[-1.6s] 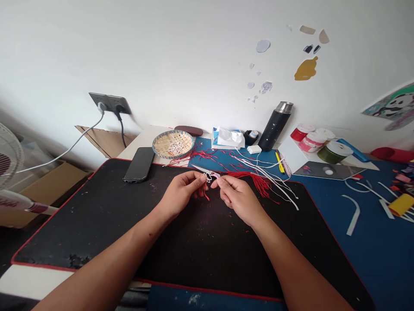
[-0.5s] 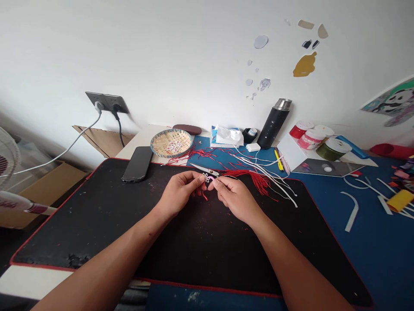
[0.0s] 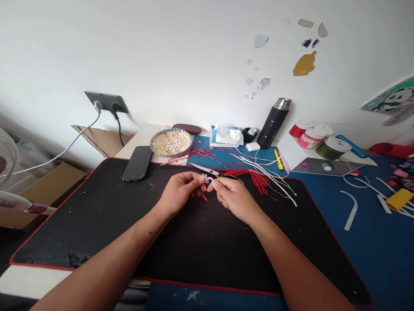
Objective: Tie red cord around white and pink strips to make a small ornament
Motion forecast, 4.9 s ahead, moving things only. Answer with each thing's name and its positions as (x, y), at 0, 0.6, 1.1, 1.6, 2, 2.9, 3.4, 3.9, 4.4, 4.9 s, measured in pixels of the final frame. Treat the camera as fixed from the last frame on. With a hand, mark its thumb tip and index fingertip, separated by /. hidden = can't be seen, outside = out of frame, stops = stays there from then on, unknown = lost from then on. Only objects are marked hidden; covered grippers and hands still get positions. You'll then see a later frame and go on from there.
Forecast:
pink tweezers: (212, 180) (211, 182) (210, 181) (209, 182) (209, 183) (215, 178) (219, 176) (219, 175) (221, 179) (221, 178)
left hand: (208, 177)/(206, 186) (209, 178)/(205, 187) (208, 178)/(204, 187) (208, 179)/(204, 188) (209, 180)/(205, 189) (215, 184)/(209, 195) (215, 183)/(210, 194) (214, 182)/(210, 192) stops

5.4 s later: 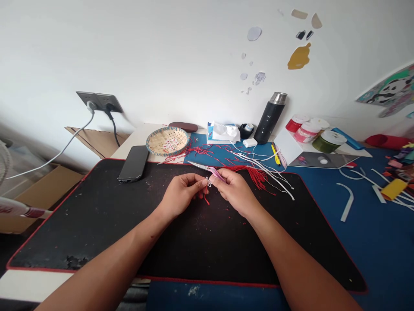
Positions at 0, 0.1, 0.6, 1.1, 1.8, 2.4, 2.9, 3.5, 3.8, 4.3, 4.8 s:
pink tweezers: (218, 175) (218, 175) (217, 173) (221, 170) (219, 174) (219, 173) (217, 172) (217, 170) (218, 170) (218, 171) (226, 166)
left hand: (212, 181)/(207, 190) (212, 181)/(207, 189) (213, 180)/(208, 189) (210, 179)/(206, 190) (215, 184)/(210, 194) (218, 193)/(212, 189) (209, 178)/(205, 183) stops
right hand: (209, 176)/(212, 182) (209, 176)/(213, 184) (208, 175)/(214, 182) (211, 172)/(214, 178) (209, 176)/(211, 181) (210, 175)/(213, 180) (211, 173)/(212, 179) (210, 173)/(215, 180) (211, 172)/(220, 181) (210, 173)/(216, 182) (217, 167)/(219, 175)

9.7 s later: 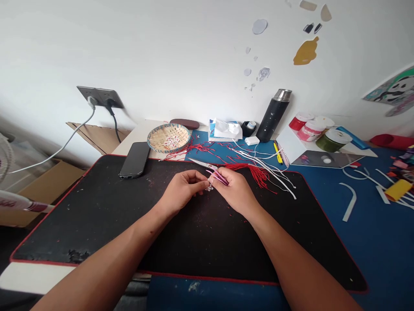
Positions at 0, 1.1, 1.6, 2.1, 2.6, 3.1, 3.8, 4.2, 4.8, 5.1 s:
small white looped ornament with red cord: (210, 186) (213, 182) (211, 182) (211, 183) (211, 181) (210, 181) (209, 184) (210, 186) (211, 178) (209, 175)
right hand: (211, 178)/(216, 185) (213, 174)/(216, 180) (213, 173)/(215, 180) (213, 175)/(217, 182) (214, 173)/(214, 178) (213, 176)/(214, 178) (216, 181)/(214, 181) (214, 184)/(215, 184) (214, 173)/(213, 176) (209, 175)/(211, 182)

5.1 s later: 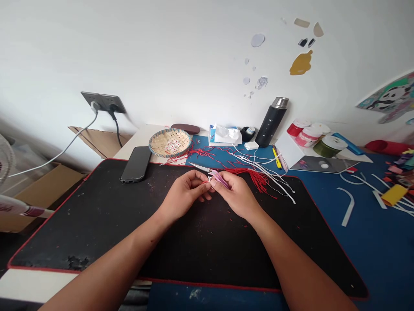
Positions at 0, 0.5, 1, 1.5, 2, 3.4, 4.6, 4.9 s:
small white looped ornament with red cord: (210, 180) (209, 186) (208, 188) (208, 188) (211, 183) stops
pink tweezers: (219, 178) (222, 181) (221, 181) (220, 182) (222, 179) (217, 198) stops
left hand: (216, 184)/(208, 183) (205, 179)/(207, 178) (205, 182)/(209, 183) (204, 184)/(207, 188) (215, 185)/(212, 185) (213, 181)/(207, 189) stops
right hand: (210, 179)/(211, 186) (209, 182)/(219, 191) (208, 184)/(214, 192) (208, 184)/(216, 192) (211, 180)/(215, 188) (214, 178)/(210, 177) (213, 181)/(211, 182) (215, 181)/(209, 181)

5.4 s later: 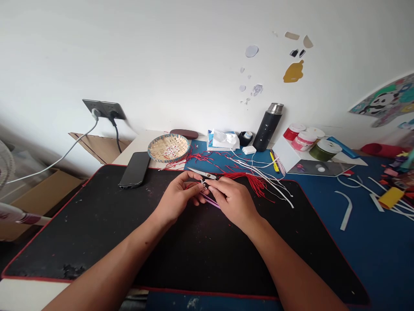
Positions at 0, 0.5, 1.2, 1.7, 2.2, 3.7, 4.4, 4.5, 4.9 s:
left hand: (208, 184)/(201, 180) (207, 184)/(198, 180) (206, 183)/(197, 180) (212, 186)/(205, 180) (212, 187)/(205, 183) (214, 186)/(205, 184) (207, 178)/(204, 184) (206, 177)/(204, 184) (208, 181)/(204, 191)
right hand: (212, 187)/(203, 181) (212, 188)/(202, 181) (212, 187)/(202, 181) (213, 180)/(209, 184) (211, 183)/(209, 186) (209, 182)/(209, 187) (210, 183)/(212, 188) (210, 183)/(213, 189) (210, 182)/(210, 188)

